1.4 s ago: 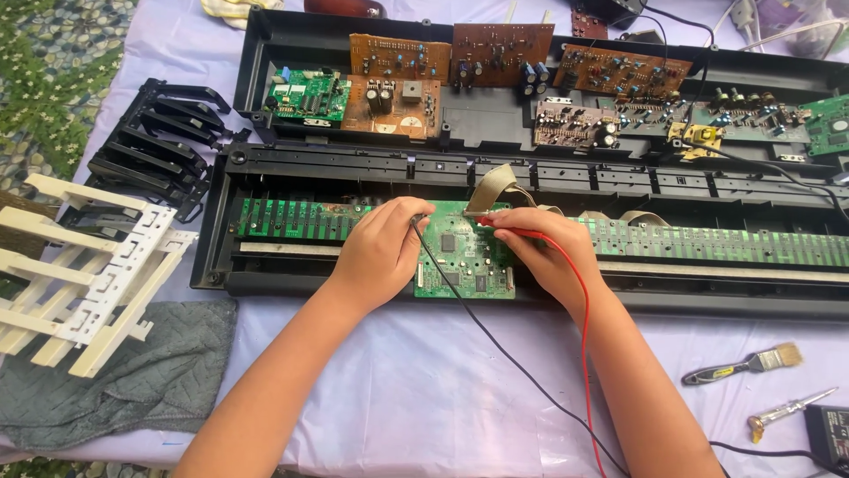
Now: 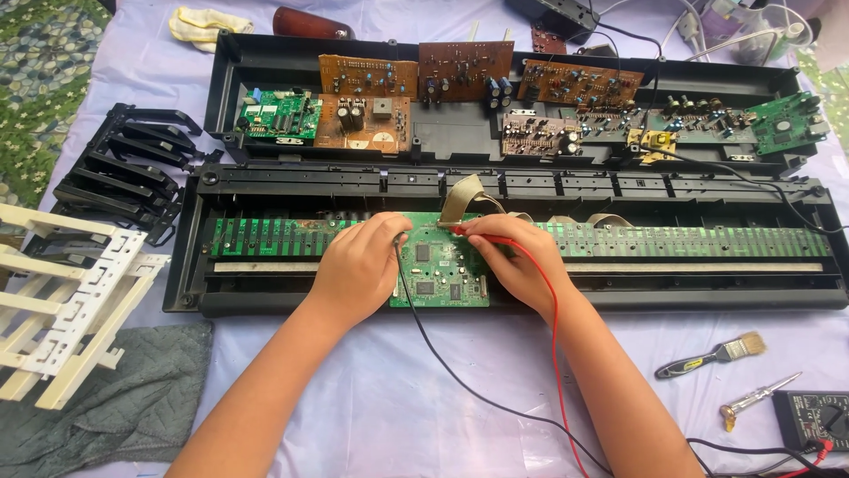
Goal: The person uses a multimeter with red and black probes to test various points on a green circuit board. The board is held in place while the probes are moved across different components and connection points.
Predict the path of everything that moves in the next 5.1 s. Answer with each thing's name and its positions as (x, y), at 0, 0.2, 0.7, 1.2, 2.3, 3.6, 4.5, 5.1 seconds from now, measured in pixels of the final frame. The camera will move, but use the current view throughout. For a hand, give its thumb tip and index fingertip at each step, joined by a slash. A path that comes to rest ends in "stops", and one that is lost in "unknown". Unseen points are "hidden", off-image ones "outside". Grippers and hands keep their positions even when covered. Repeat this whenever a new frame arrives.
red multimeter probe: (475, 234) (480, 231) (471, 234) (472, 233) (470, 235) (477, 233) (483, 229) (516, 225)
black multimeter probe: (401, 239) (404, 243) (407, 247) (411, 250) stops
right hand: (470, 234)/(467, 235) (476, 228)/(473, 231) (469, 234)/(463, 236) (471, 234)/(467, 236) (468, 236)/(466, 237) (478, 230)/(477, 234) (488, 224)/(487, 228) (530, 212)/(519, 217)

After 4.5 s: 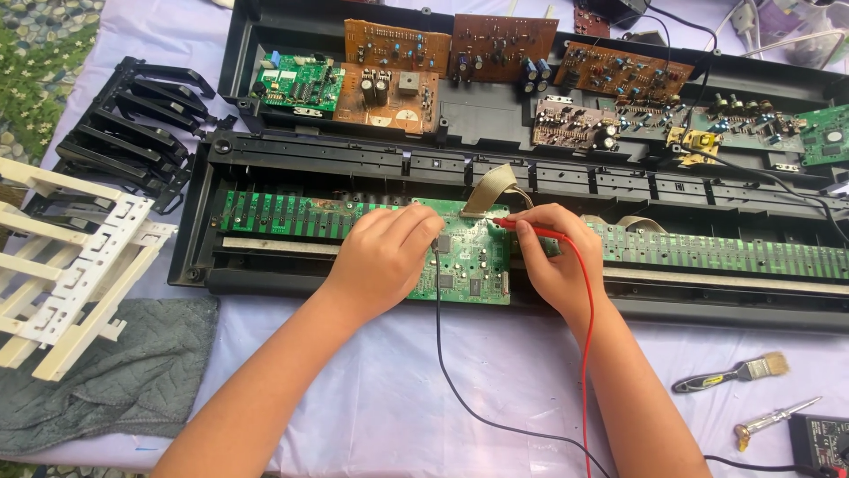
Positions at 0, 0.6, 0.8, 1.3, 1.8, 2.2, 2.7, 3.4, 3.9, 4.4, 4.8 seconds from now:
red multimeter probe: (515, 226) (553, 225) (520, 226) (524, 219) (512, 220) (519, 216) (541, 246) (510, 212) (515, 219) (516, 210) (515, 211)
right hand: (520, 221)/(519, 226) (570, 213)/(556, 217) (521, 217)/(519, 229) (522, 212)/(520, 222) (507, 219)/(505, 221) (516, 216)/(510, 216) (528, 222)/(517, 214) (520, 222)/(507, 204) (520, 226)/(518, 210) (511, 216)/(508, 201) (509, 218)/(506, 197)

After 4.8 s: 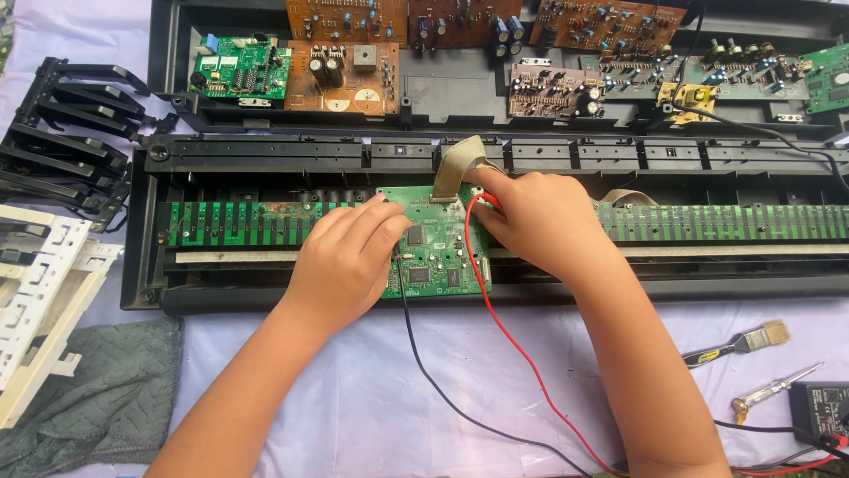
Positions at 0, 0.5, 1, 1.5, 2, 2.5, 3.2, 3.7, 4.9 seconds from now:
red multimeter probe: (488, 199) (490, 198) (491, 197) (495, 198) (497, 198) (500, 194) (490, 197) (522, 195) (499, 229)
black multimeter probe: (397, 250) (392, 245) (373, 229) (371, 231) (391, 244) (392, 246) (394, 246) (395, 245) (377, 248)
right hand: (481, 208)/(477, 184) (481, 213)/(483, 189) (486, 205)/(482, 185) (483, 213)/(482, 197) (484, 216)/(475, 194) (482, 206)/(472, 194) (483, 201)/(482, 196) (512, 202)/(497, 194) (497, 242)/(515, 257)

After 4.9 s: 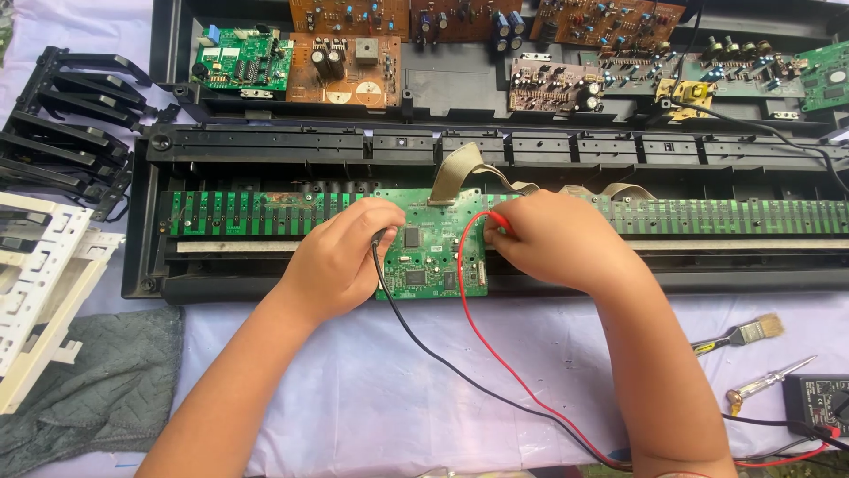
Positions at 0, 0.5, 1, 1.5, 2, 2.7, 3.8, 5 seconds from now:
red multimeter probe: (500, 220) (522, 211) (481, 284) (453, 310) (484, 276) (519, 241) (466, 202) (462, 201)
black multimeter probe: (379, 236) (378, 233) (371, 231) (372, 234) (376, 233) (369, 229) (367, 218) (355, 206)
left hand: (389, 227)/(404, 227) (384, 224)/(397, 222) (380, 223)/(393, 218) (379, 223)/(395, 219) (376, 226)/(390, 218) (375, 223)/(385, 217) (384, 220)/(399, 219) (366, 207)/(386, 203)
right hand: (497, 233)/(515, 248) (513, 224)/(522, 236) (474, 296)/(492, 297) (445, 320)/(456, 321) (460, 281)/(484, 289) (496, 248)/(525, 254) (459, 215)/(458, 200) (458, 205)/(449, 213)

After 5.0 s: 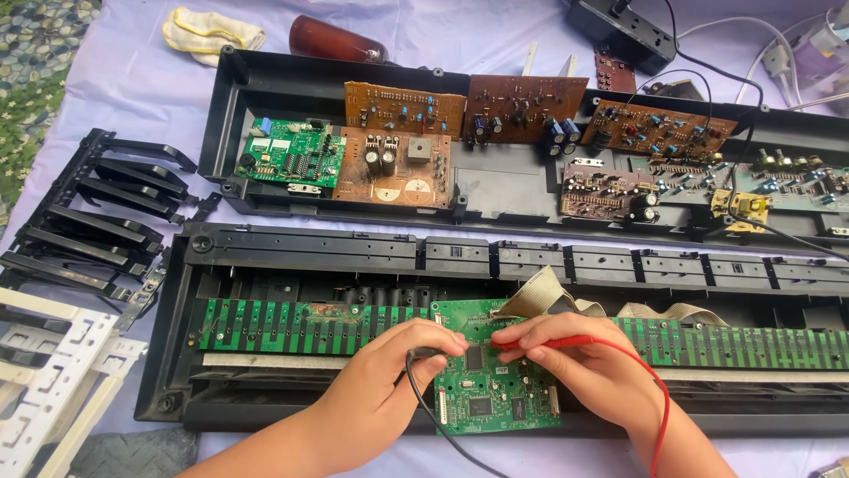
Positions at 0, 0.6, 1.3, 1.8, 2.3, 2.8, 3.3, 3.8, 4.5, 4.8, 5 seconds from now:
red multimeter probe: (537, 344) (541, 353) (552, 351) (549, 344) (548, 350) (543, 346) (547, 344) (543, 339) (545, 368) (544, 363) (543, 358)
black multimeter probe: (424, 353) (430, 364) (428, 362) (433, 367) (437, 371) (431, 366) (436, 372) (433, 374) (446, 395) (444, 393) (440, 385)
left hand: (437, 356)/(460, 353) (447, 367)/(458, 370) (441, 366)/(460, 368) (444, 374)/(463, 372) (448, 380)/(463, 377) (440, 370)/(462, 372) (447, 379)/(465, 377) (436, 374)/(468, 376) (458, 398)/(478, 398) (455, 395)/(474, 394) (446, 386)/(470, 386)
right hand: (532, 348)/(522, 357) (522, 357)/(510, 366) (530, 353)/(513, 364) (528, 348)/(509, 350) (528, 352)/(511, 357) (526, 350)/(507, 351) (536, 347)/(518, 347) (528, 340)/(509, 344) (524, 380)/(508, 382) (522, 371)/(510, 378) (524, 365)/(511, 372)

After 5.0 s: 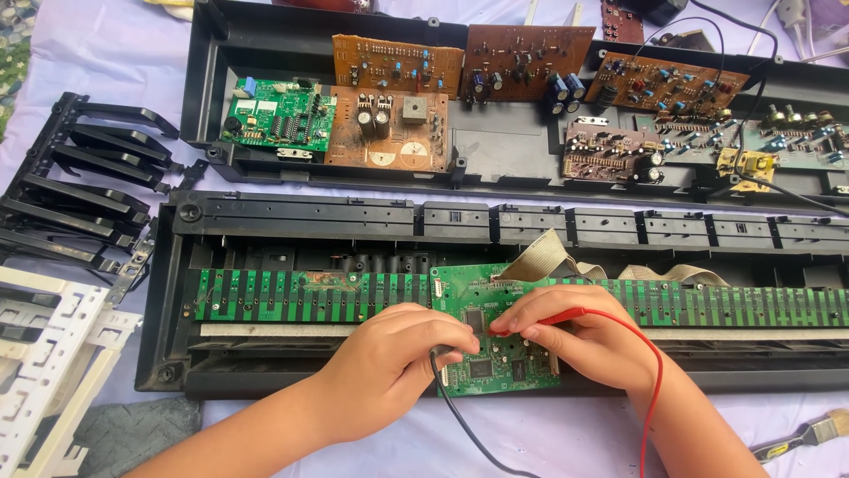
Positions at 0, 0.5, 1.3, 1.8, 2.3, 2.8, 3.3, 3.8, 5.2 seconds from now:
left hand: (447, 350)/(471, 350) (456, 350)/(472, 348) (458, 356)/(474, 352) (447, 344)/(469, 341) (440, 340)/(469, 338) (455, 352)/(474, 348) (450, 344)/(471, 340) (444, 339)/(470, 338) (445, 336)/(474, 328)
right hand: (526, 327)/(513, 335) (527, 324)/(516, 330) (522, 325)/(511, 330) (541, 310)/(527, 315) (530, 307)/(509, 312) (529, 317)/(515, 324) (534, 314)/(519, 321) (536, 309)/(519, 314) (536, 305)/(512, 303)

